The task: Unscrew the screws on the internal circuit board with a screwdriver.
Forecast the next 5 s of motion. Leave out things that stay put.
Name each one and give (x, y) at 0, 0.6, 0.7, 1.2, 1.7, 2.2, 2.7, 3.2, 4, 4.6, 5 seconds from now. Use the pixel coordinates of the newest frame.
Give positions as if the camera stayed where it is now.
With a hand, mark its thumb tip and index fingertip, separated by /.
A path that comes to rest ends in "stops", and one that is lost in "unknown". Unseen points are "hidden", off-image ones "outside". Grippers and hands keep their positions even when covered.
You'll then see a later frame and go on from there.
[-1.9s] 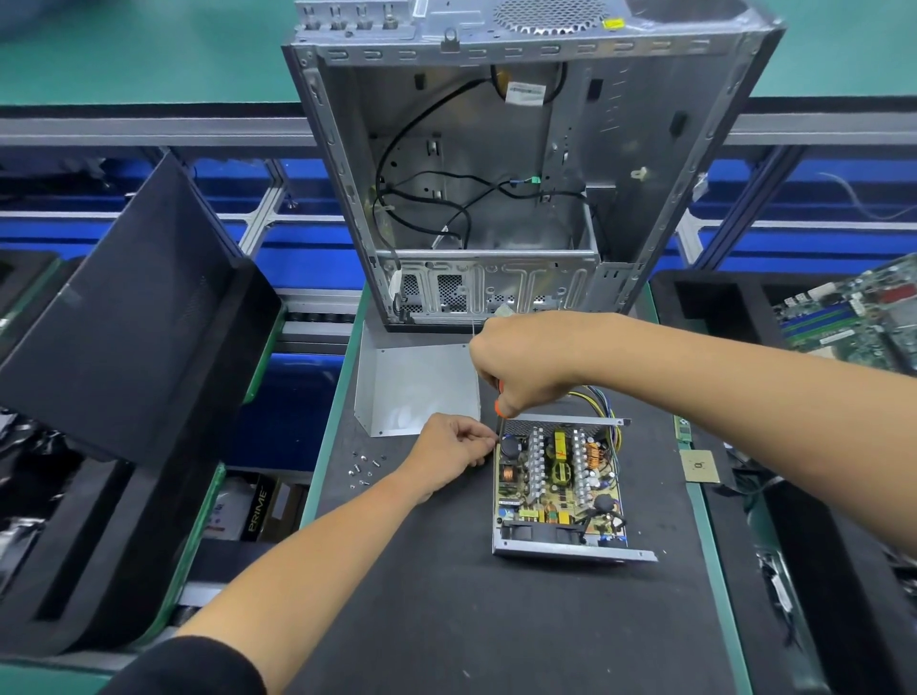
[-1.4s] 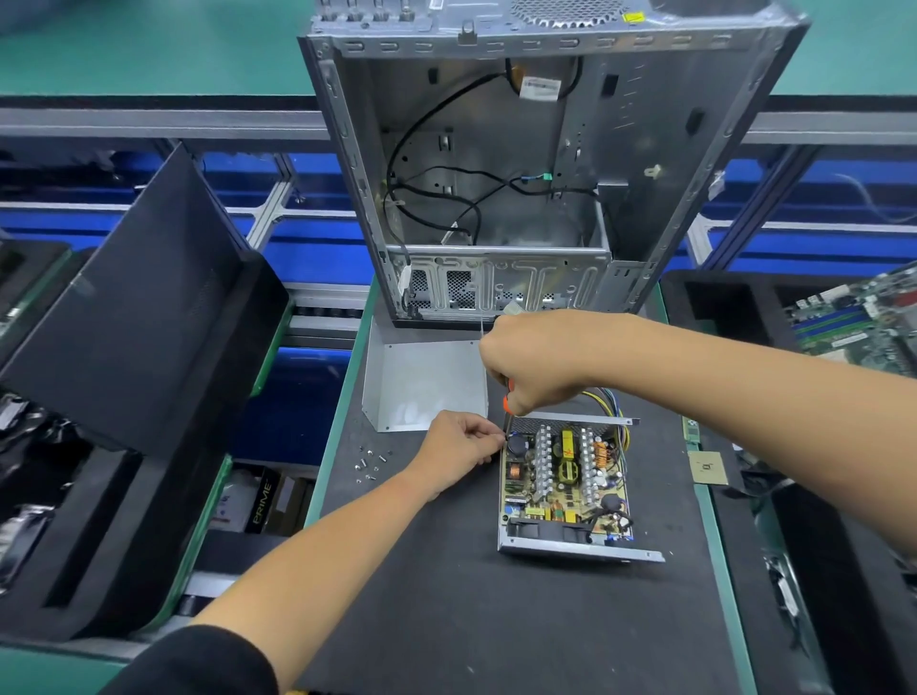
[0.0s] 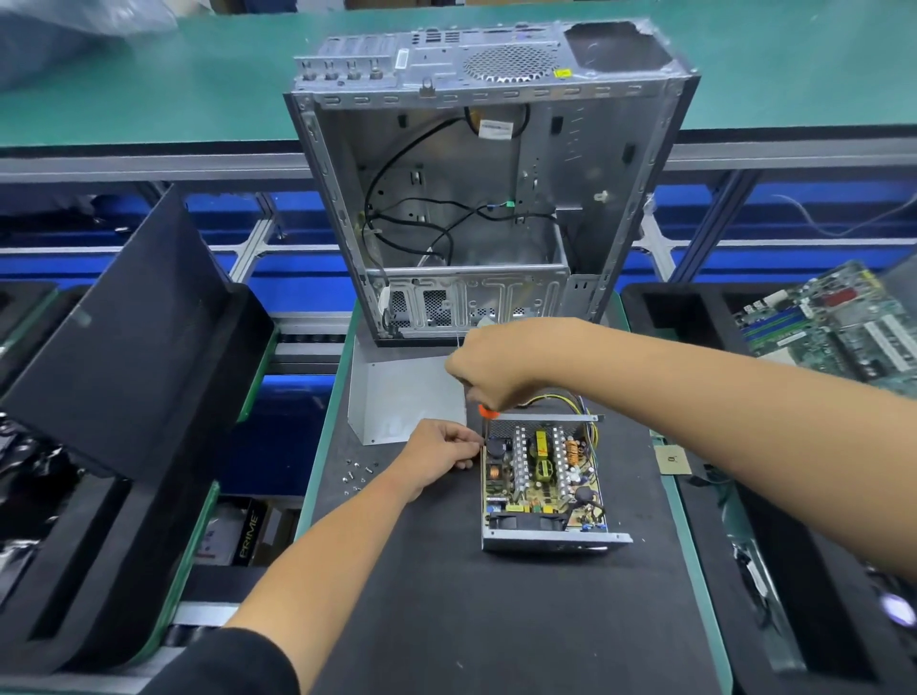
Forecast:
right hand: (475, 390)/(480, 381) (473, 393)/(487, 383) (492, 390)/(482, 377) (464, 384)/(489, 386) (504, 378)/(481, 402) (466, 396)/(457, 382) (462, 376)/(471, 363) (447, 364)/(480, 365) (480, 384)/(461, 373) (481, 391)/(462, 389) (484, 381)/(463, 382)

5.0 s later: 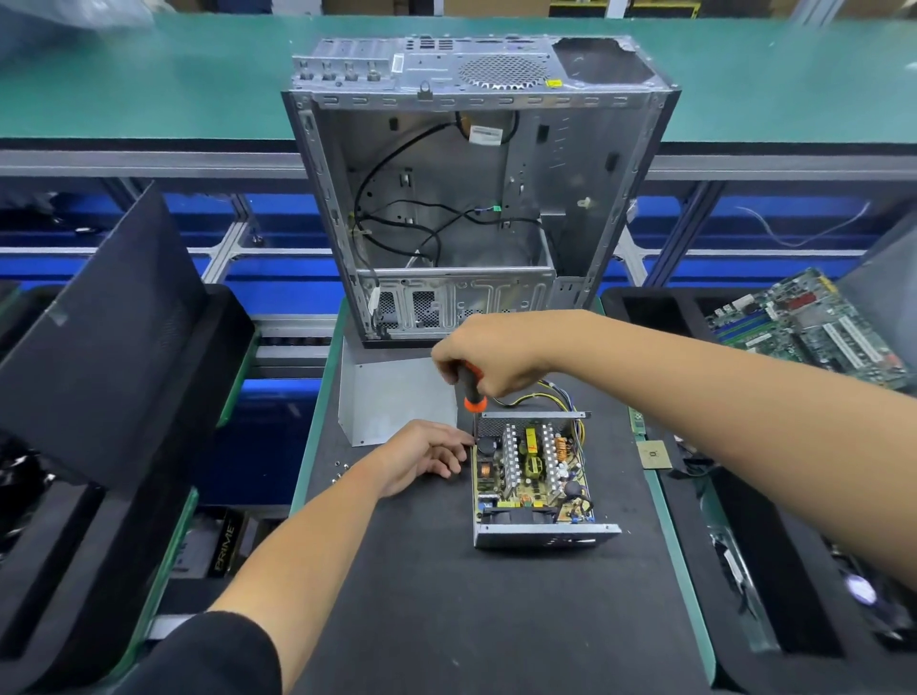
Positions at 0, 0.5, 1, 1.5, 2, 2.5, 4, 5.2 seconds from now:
orange and black screwdriver: (474, 398) (480, 397) (480, 398) (476, 400) (471, 399) (475, 400) (475, 406) (440, 441)
left hand: (455, 443)/(473, 445) (452, 444)/(470, 444) (454, 444)/(473, 446) (454, 444)/(474, 445) (460, 444)/(475, 446) (458, 447)/(473, 444) (453, 449)/(449, 441) (350, 471)/(368, 474)
right hand: (478, 378)/(458, 379) (470, 373)/(464, 366) (493, 376)/(472, 383) (489, 381)/(470, 391) (481, 382)/(457, 385) (462, 383)/(466, 372) (468, 388)/(483, 382) (430, 428)/(435, 418)

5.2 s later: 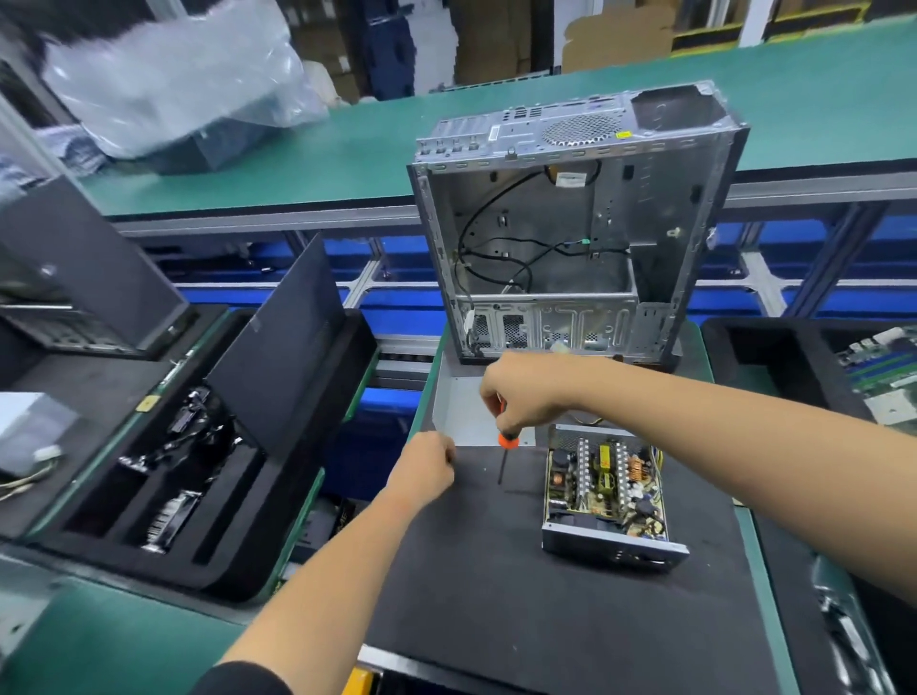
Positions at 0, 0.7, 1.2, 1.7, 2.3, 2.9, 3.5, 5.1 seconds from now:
orange and black screwdriver: (509, 437) (532, 433) (586, 392) (689, 359) (732, 425) (717, 420) (702, 416) (692, 414)
yellow and black power supply cable bundle: (612, 405) (612, 405) (612, 405) (612, 405) (678, 404) (668, 379) (603, 379) (572, 396)
left hand: (437, 462)/(452, 466) (456, 455)/(460, 463) (561, 407)/(564, 416) (663, 418)/(629, 425) (670, 425)/(652, 433) (666, 438)/(676, 444) (644, 433)/(643, 430) (644, 446)/(645, 433)
right hand: (500, 425)/(505, 417) (523, 421)/(529, 413) (571, 367)/(597, 364) (673, 320)/(723, 315) (649, 390)/(674, 406) (686, 411)/(693, 418) (635, 422)/(647, 425) (660, 349)/(675, 364)

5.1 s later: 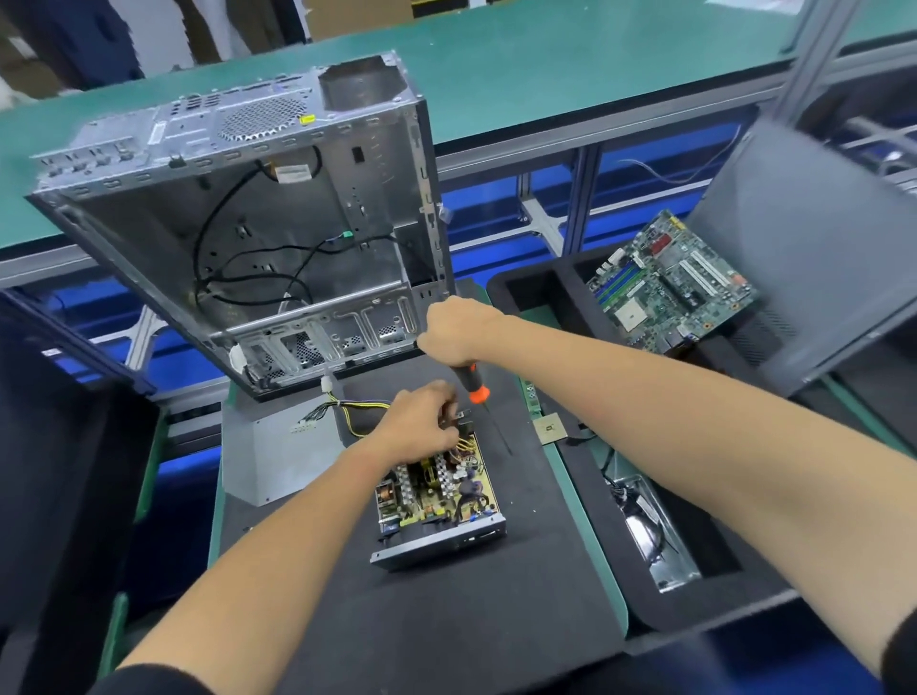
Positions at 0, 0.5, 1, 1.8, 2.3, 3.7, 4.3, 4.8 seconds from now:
left hand: (450, 430)/(444, 419) (452, 431)/(471, 428) (457, 426)/(455, 442) (457, 424)/(458, 439) stops
right hand: (432, 332)/(447, 345) (448, 342)/(458, 350) (464, 370)/(477, 367) (458, 369)/(474, 370) (465, 371)/(478, 372) (464, 379)/(477, 375) (464, 382)/(478, 381) (470, 373)/(487, 379)

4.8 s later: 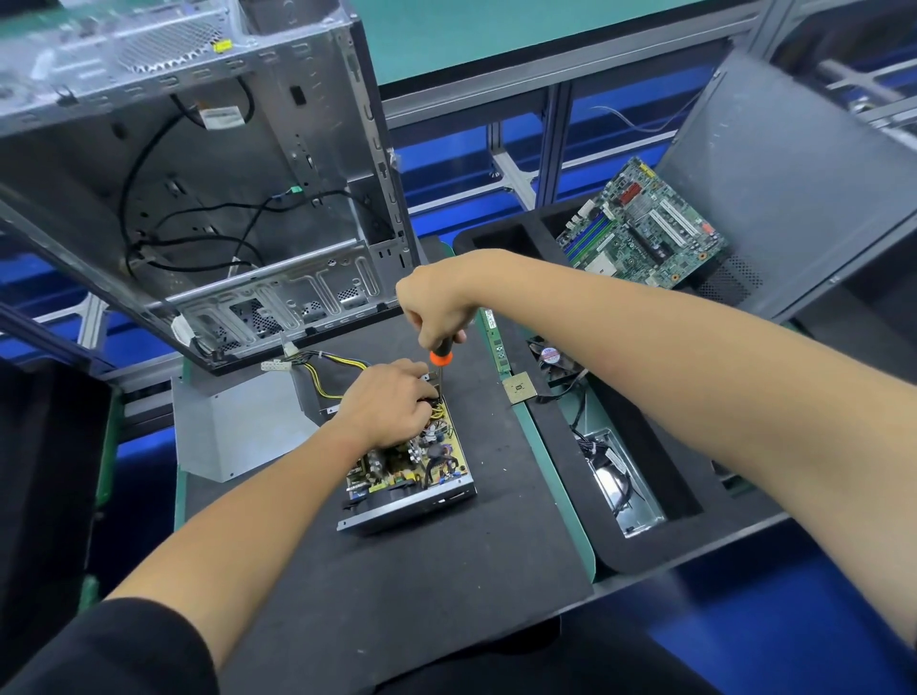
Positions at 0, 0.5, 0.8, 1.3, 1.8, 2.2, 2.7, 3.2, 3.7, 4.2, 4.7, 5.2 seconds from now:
orange and black screwdriver: (440, 354) (434, 362) (429, 364) stops
left hand: (421, 396)/(431, 398) (424, 396)/(435, 401) (423, 400)/(417, 408) (418, 402)/(406, 412) (420, 401)/(411, 411) (419, 403)/(409, 412) (421, 402)/(413, 410) (422, 400)/(413, 409) (421, 401)/(410, 408) (420, 402)/(413, 408) stops
right hand: (433, 335)/(450, 340) (438, 349)/(430, 348) (398, 341)/(424, 353) (427, 351)/(424, 340) (418, 343)/(431, 343) (434, 355)/(419, 350) (423, 344)/(411, 344) (406, 319)/(430, 330) (428, 343)/(416, 349) (432, 341)/(411, 344) (437, 343)/(411, 336) (424, 349)/(404, 341)

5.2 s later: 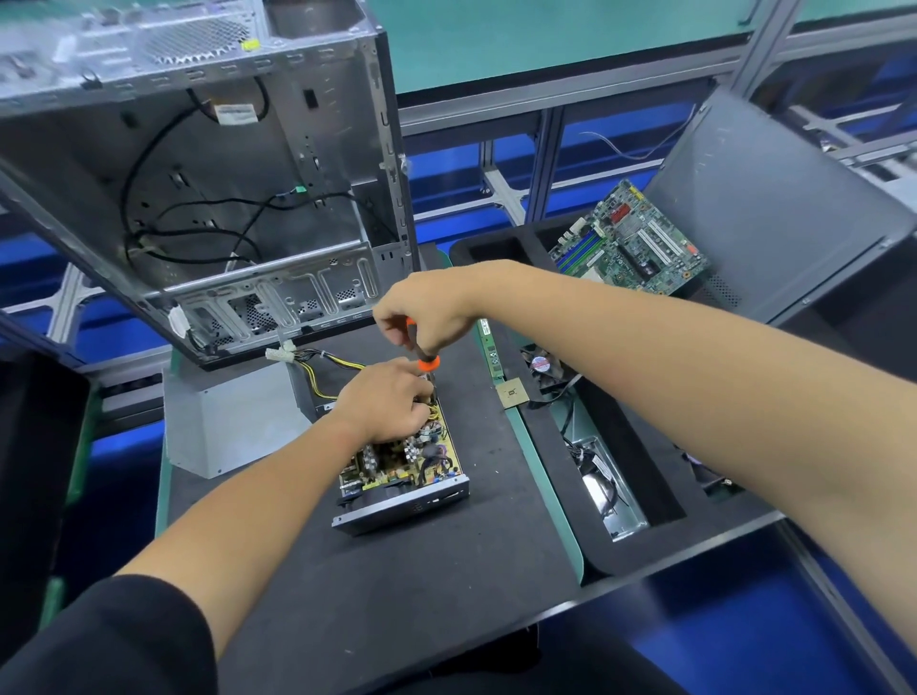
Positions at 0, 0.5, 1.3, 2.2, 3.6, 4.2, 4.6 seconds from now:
orange and black screwdriver: (427, 358) (432, 361) (428, 360) (428, 360) (453, 362) (467, 368) (466, 370)
left hand: (420, 401)/(415, 405) (421, 402)/(416, 405) (420, 398)/(412, 406) (421, 400)/(414, 405) (427, 400)/(434, 400) stops
right hand: (427, 347)/(408, 339) (415, 339)/(422, 327) (431, 351)/(412, 341) (426, 348)/(416, 335) (437, 334)/(458, 333) (446, 347)/(473, 348) (450, 345)/(471, 344)

